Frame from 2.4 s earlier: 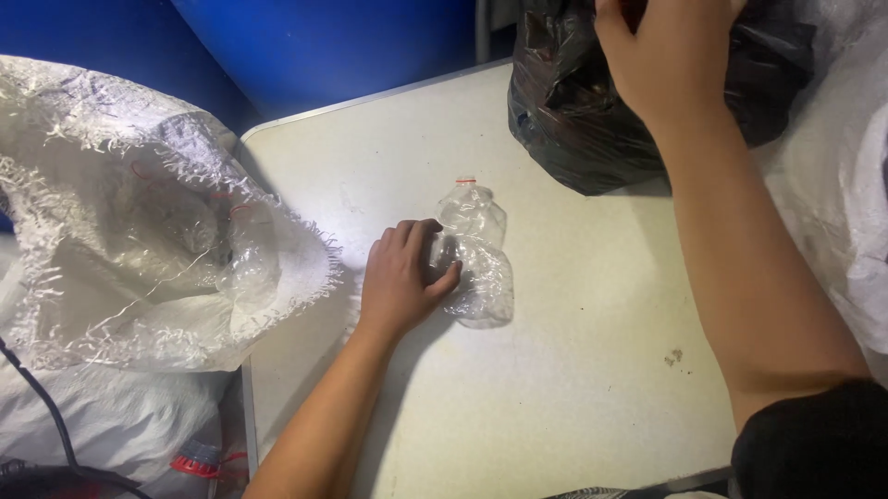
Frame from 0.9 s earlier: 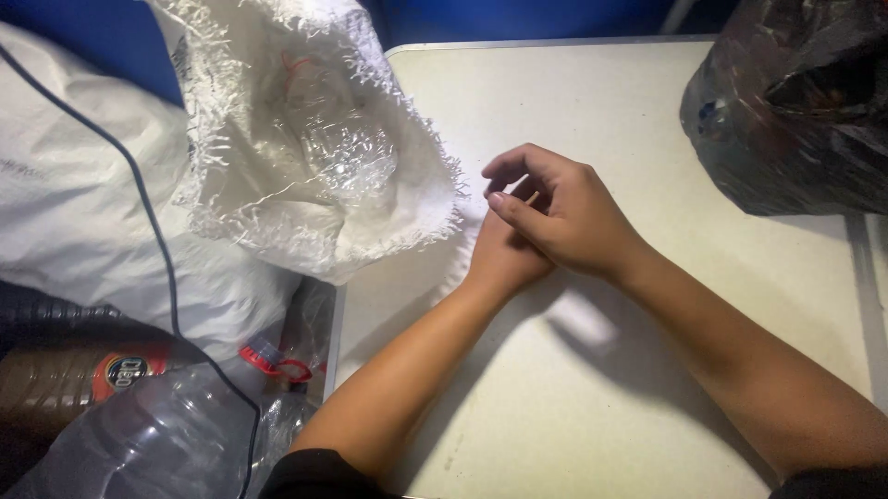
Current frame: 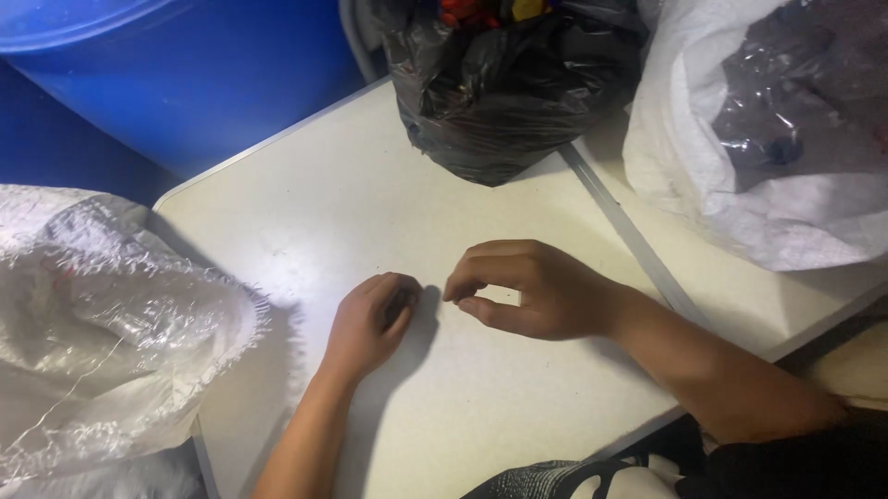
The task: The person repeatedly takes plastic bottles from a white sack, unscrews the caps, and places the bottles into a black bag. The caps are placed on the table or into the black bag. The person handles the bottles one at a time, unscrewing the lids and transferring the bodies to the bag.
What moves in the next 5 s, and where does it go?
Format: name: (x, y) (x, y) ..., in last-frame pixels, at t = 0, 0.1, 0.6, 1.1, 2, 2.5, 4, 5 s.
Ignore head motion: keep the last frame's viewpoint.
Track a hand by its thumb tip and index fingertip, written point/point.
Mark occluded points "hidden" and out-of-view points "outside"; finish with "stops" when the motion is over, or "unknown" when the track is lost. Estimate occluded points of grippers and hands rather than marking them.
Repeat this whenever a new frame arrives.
long-necked clear plastic bottle: hidden hidden hidden hidden outside (595, 121) (380, 265) (409, 316)
yellow bottle cap: hidden hidden hidden hidden hidden hidden (449, 201) (468, 216)
left hand: (409, 307)/(412, 292) (409, 307)/(413, 291) (433, 318)/(437, 308) (430, 318)/(434, 306) (429, 319)/(434, 305) (420, 319)/(431, 291) (355, 309)/(347, 285) (363, 338)/(378, 335)
right hand: (468, 308)/(458, 297) (526, 295)/(519, 286) (766, 138)/(774, 102) (769, 157)/(823, 106) (877, 134)/outside (610, 216)/(658, 128) (461, 188)/(460, 210) (466, 214)/(480, 231)

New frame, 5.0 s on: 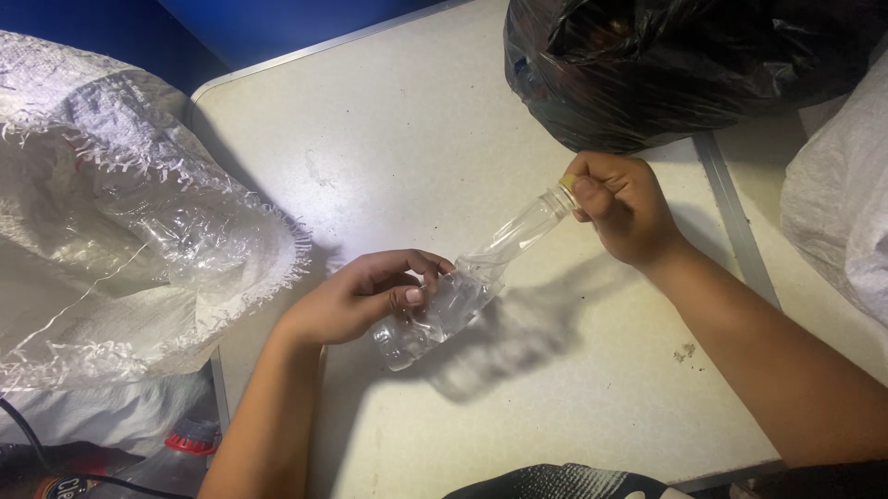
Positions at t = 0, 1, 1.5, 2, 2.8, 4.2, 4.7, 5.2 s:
long-necked clear plastic bottle: (469, 281) (454, 274) (455, 273) (437, 217) (425, 226) (430, 227) (332, 212) (65, 195)
yellow bottle cap: (570, 187) (551, 185) (555, 180) (527, 210) (529, 214) hidden hidden hidden
left hand: (420, 296)/(433, 295) (406, 286)/(414, 288) (408, 282)/(421, 284) (416, 243)/(414, 243) (368, 236)/(374, 235) (408, 241)/(401, 236) (416, 242)/(413, 232) (417, 234)/(407, 227)
right hand: (571, 185)/(576, 208) (564, 197)/(558, 178) (566, 189)/(571, 169) (523, 233)/(518, 201) (525, 256)/(519, 186) (446, 284)/(445, 216) (387, 289)/(367, 198) (63, 269)/(20, 243)

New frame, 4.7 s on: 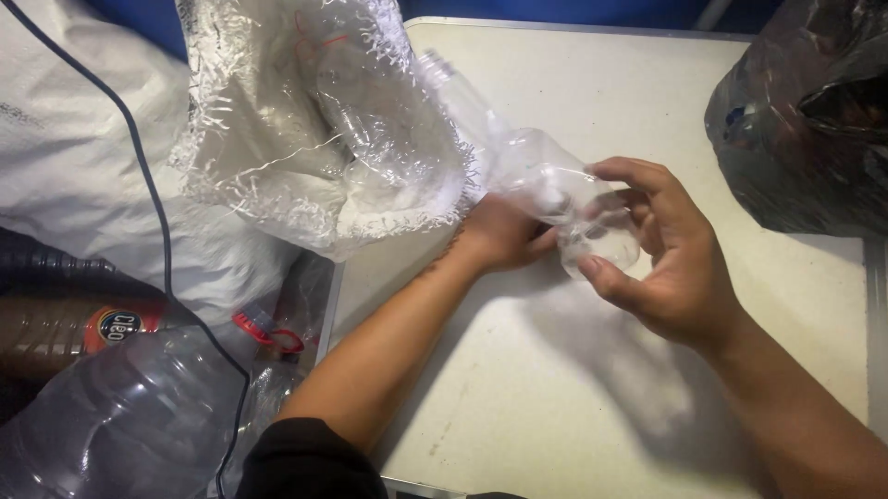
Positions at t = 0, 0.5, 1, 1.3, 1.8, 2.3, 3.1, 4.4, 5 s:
long-necked clear plastic bottle: (534, 173) (307, 69) (303, 150) stops
small crushed clear plastic bottle: hidden hidden hidden hidden hidden outside outside (698, 297) (599, 303)
beige bottle cap: hidden hidden hidden hidden hidden outside outside (773, 223) (648, 234)
left hand: (560, 234)/(557, 224) (567, 227)/(558, 217) (557, 230)/(551, 212) (566, 227)/(561, 206) (587, 250)/(618, 241) (603, 274)/(630, 267) (592, 266)/(616, 262) (630, 269)/(643, 250) (618, 274)/(612, 223)
right hand: (582, 261)/(600, 172) (315, 128)/(309, 91) (359, 178)/(305, 123) (527, 238)/(506, 220) (710, 302)/(696, 288) (776, 351)/(758, 326) outside (737, 289)/(738, 257) (665, 270)/(659, 269)

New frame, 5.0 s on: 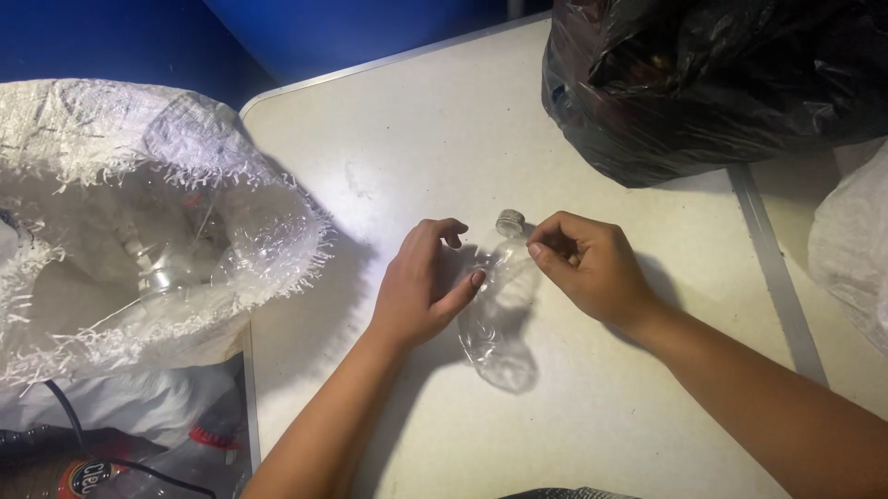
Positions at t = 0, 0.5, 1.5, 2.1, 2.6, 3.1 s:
small crushed clear plastic bottle: (497, 298) (510, 297) (489, 276) (495, 299) (485, 306) (483, 311)
beige bottle cap: (511, 222) (514, 216) (538, 232) (543, 249) (542, 256) (544, 259)
left hand: (482, 275)/(461, 229) (475, 262)/(466, 249) (480, 299)/(490, 238) (520, 324)/(504, 253) (512, 306)/(505, 269) (507, 302)/(507, 276)
right hand: (530, 254)/(528, 253) (543, 238)/(543, 237) (547, 233)/(542, 239) (541, 239)/(543, 254) (539, 251)/(540, 263) (543, 248)/(544, 269)

